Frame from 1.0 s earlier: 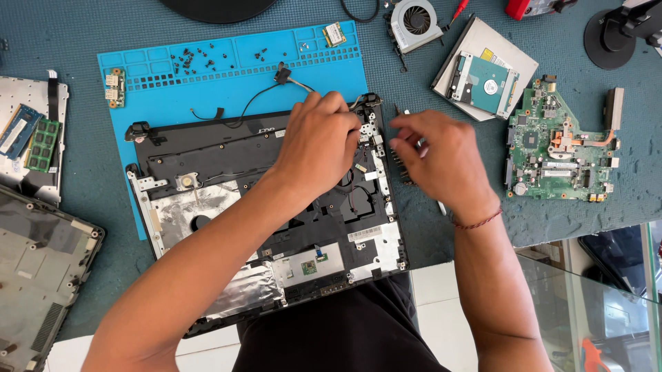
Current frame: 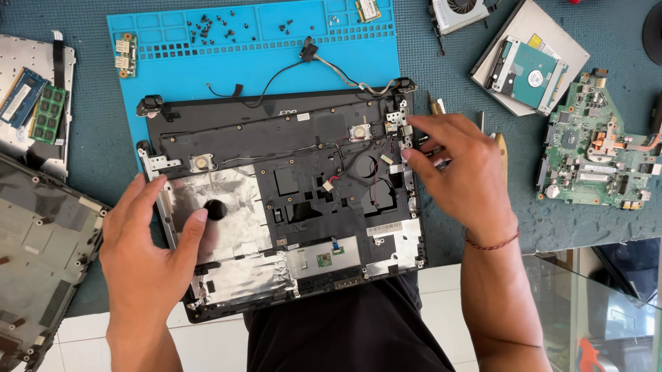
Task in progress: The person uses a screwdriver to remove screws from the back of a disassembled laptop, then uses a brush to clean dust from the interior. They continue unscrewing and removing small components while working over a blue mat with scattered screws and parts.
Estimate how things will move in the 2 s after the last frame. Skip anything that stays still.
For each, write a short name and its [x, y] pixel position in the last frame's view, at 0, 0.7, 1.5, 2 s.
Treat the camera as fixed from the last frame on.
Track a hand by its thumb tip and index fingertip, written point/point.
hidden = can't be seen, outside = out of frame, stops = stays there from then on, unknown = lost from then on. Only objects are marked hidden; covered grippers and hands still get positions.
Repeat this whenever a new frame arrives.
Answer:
DC power jack cable with metal bracket and white connector: [370, 151] [463, 159] [344, 201] [366, 167]
left hand: [199, 214]/[163, 178] [187, 204]/[160, 179] [320, 232]/[325, 221] [256, 211]/[260, 217]
right hand: [408, 150]/[409, 121] [465, 133]/[473, 123] [358, 206]/[357, 195] [410, 149]/[410, 137]

